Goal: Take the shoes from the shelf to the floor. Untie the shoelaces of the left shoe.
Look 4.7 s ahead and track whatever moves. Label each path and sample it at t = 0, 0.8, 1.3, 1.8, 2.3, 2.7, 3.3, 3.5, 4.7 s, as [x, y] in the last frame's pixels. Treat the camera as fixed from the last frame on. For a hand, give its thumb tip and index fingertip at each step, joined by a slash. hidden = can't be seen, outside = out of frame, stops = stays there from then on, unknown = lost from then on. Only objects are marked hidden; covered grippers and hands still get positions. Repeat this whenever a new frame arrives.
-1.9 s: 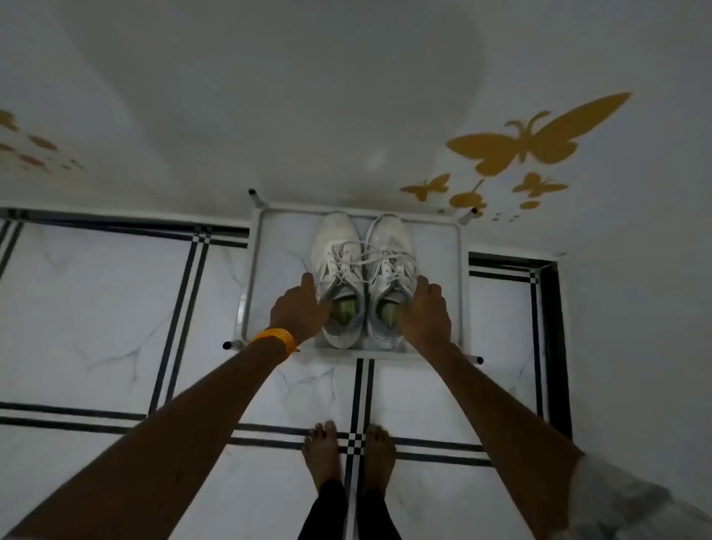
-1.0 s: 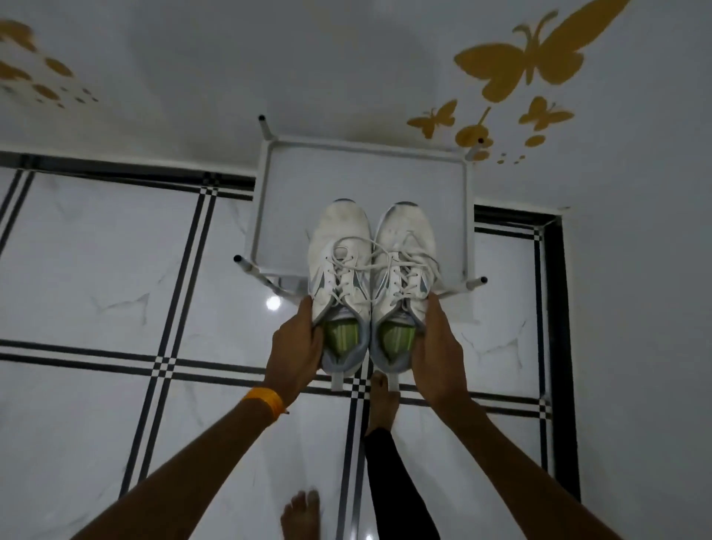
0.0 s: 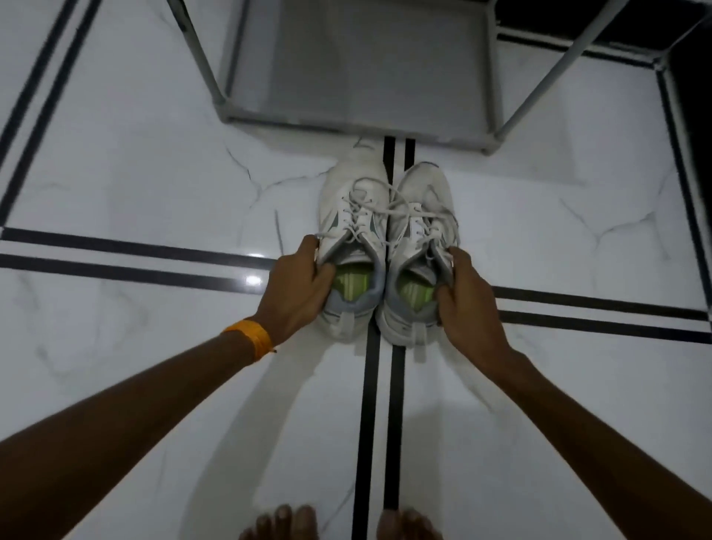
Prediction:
white sneaker: [352, 239] [352, 270] [352, 271] [344, 278] [357, 302] [356, 289] [358, 289] [358, 284] [355, 262]
white sneaker: [417, 256] [427, 284] stops
left hand: [329, 255]/[326, 251] [344, 235]/[338, 255] [358, 246]/[339, 249] [351, 207]/[333, 226] [403, 212]/[387, 193] [404, 132]/[404, 164] [371, 152]/[390, 122] [388, 158]/[378, 147] [203, 188]/[212, 172]
right hand: [442, 283]/[444, 250] [366, 250]/[380, 259] [362, 257]/[381, 259] [425, 195]/[458, 220] [394, 44]/[438, 104] [383, 189]/[384, 188] [421, 54]/[396, 63] [404, 115]/[393, 114] [502, 198]/[511, 216]

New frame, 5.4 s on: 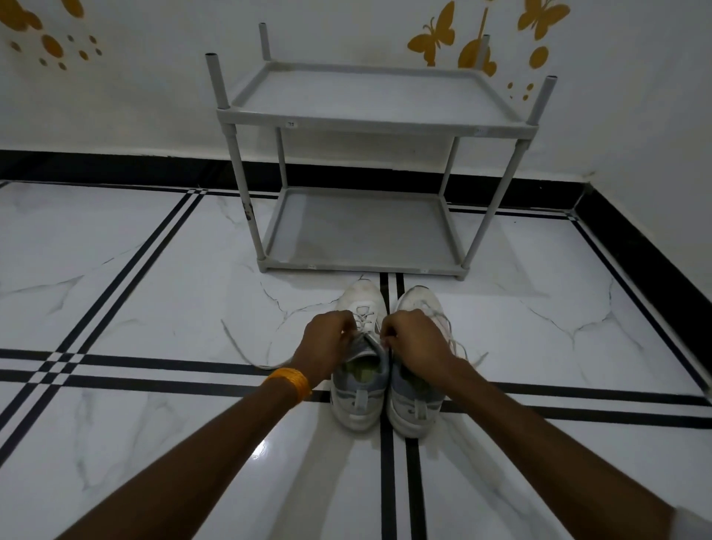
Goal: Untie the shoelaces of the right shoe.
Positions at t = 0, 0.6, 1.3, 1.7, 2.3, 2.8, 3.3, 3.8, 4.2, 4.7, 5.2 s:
left hand: [355, 331]/[352, 331] [348, 348]/[340, 344] [335, 332]/[327, 341] [350, 322]/[357, 318] [364, 326]/[359, 310] [365, 329]/[360, 326] [366, 323]/[366, 322] [360, 337]/[358, 332] [358, 329]/[364, 337] [347, 314]/[347, 330] [341, 337]/[339, 340]
right hand: [389, 336]/[382, 341] [407, 354]/[406, 355] [366, 327]/[359, 316] [359, 325]/[358, 319] [364, 339]/[361, 324] [363, 339]/[356, 320] [372, 334]/[371, 329] [369, 337]/[371, 330] [367, 334]/[369, 313] [380, 328]/[387, 329] [401, 333]/[409, 340]

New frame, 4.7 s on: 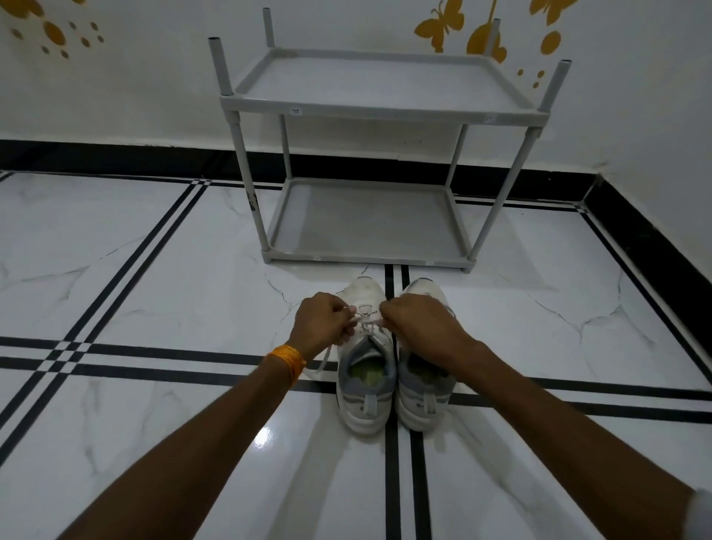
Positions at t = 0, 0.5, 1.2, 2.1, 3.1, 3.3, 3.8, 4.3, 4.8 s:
white sneaker: [365, 355] [364, 353] [369, 348] [366, 357] [364, 362] [363, 361] [344, 358] [315, 365] [335, 360]
left hand: [352, 305]/[352, 321] [345, 328]/[343, 331] [315, 319]/[325, 321] [319, 336]/[304, 342] [354, 333]/[344, 340] [351, 314]/[356, 334] [319, 327]/[316, 339] [287, 324]/[281, 340] [346, 304]/[343, 283]
right hand: [385, 319]/[392, 320] [406, 324]/[414, 332] [412, 323]/[415, 334] [432, 381]/[426, 357] [376, 335]/[395, 347] [372, 334]/[386, 354] [379, 381]/[382, 373] [323, 361]/[331, 360] [370, 344]/[366, 343]

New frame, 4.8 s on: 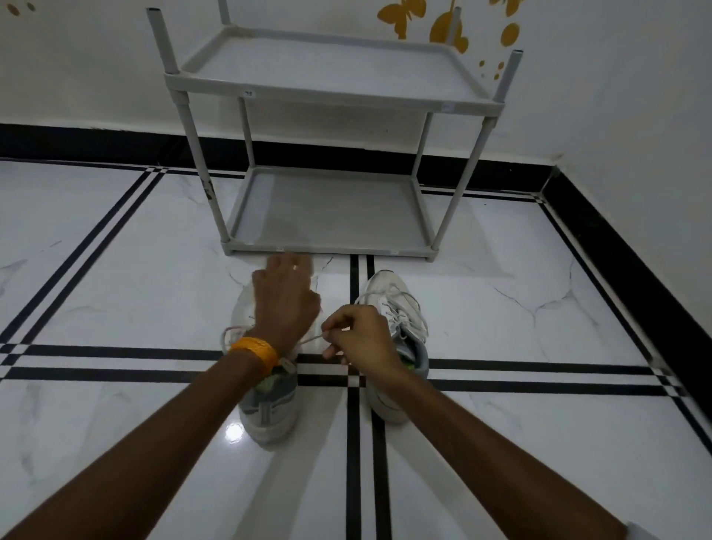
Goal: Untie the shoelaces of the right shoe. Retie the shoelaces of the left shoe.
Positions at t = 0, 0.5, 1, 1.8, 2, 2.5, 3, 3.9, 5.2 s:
white sneaker: [395, 343] [395, 345] [371, 344] [373, 347] stops
left hand: [308, 294]/[305, 273] [397, 334]/[396, 332] [334, 271]/[327, 279] [363, 332]/[352, 333] [370, 335]/[348, 332] [370, 347]/[350, 344] [345, 253]/[331, 265] [374, 255]/[367, 270] [386, 265]/[383, 278]
right hand: [332, 334]/[328, 333] [403, 337]/[409, 331] [388, 323]/[390, 328] [385, 338]/[415, 338] [384, 334]/[409, 338] [377, 347]/[392, 349] [411, 270]/[432, 281] [370, 266]/[377, 253] [400, 258]/[396, 258]

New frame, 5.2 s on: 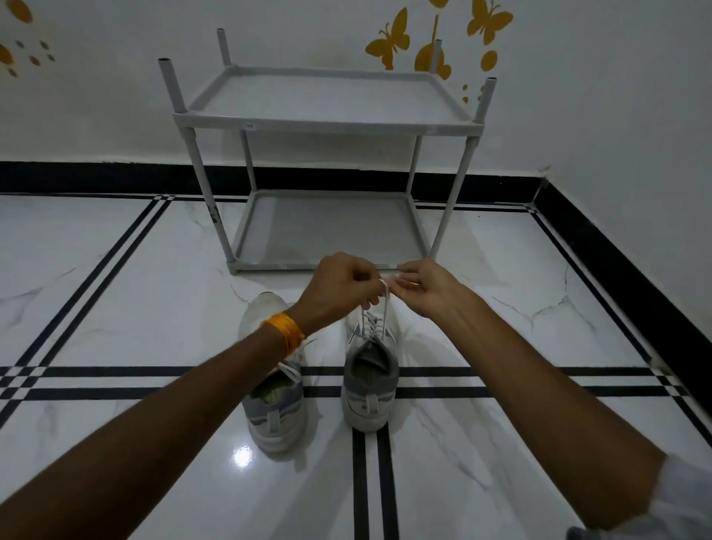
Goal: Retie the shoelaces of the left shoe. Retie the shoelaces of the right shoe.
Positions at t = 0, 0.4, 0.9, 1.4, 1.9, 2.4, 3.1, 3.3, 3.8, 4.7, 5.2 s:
left hand: [379, 277]/[378, 289] [365, 258]/[375, 277] [286, 318]/[272, 321] [323, 314]/[319, 297] [350, 337]/[343, 342] [334, 359]/[341, 334] [340, 358]/[339, 337] [341, 358]/[339, 339] [340, 356]/[338, 341] [339, 357]/[337, 344] [337, 337]/[333, 348]
right hand: [394, 271]/[390, 270] [375, 271]/[385, 278] [465, 339]/[479, 345] [431, 329]/[436, 321] [380, 355]/[391, 355] [396, 347]/[401, 354] [367, 326]/[359, 326] [365, 316]/[357, 332] [364, 317]/[371, 329] [369, 321]/[362, 324] [362, 324]/[361, 313]

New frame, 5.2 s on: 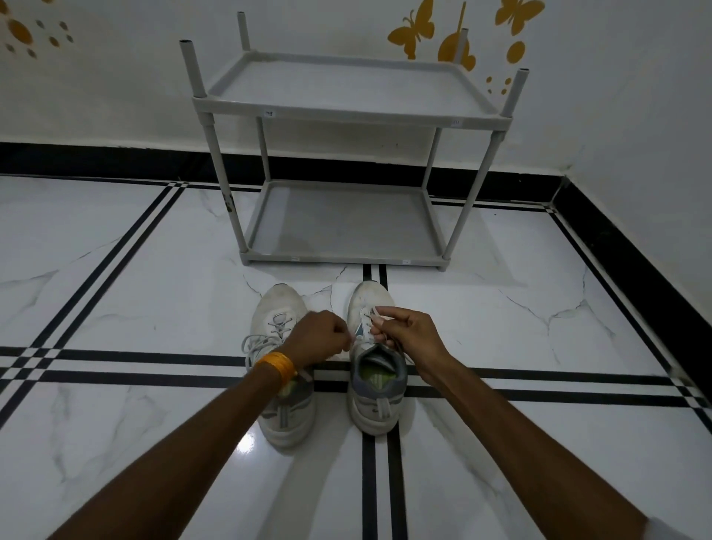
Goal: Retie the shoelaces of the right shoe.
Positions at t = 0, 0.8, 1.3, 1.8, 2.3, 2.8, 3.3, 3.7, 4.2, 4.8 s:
left hand: [350, 332]/[346, 344] [374, 319]/[376, 313] [379, 325]/[367, 311] [376, 327]/[380, 326] [374, 329]/[374, 328] [373, 332]/[377, 337] [348, 326]/[358, 325] [348, 337]/[352, 341] [334, 326]/[329, 324] [328, 324]/[324, 319]
right hand: [377, 320]/[375, 309] [376, 334]/[369, 319] [377, 337]/[369, 318] [380, 334]/[383, 331] [382, 334]/[380, 331] [379, 334]/[378, 318] [398, 327]/[409, 336] [413, 344]/[420, 355] [416, 341]/[419, 351] [418, 354]/[425, 354]

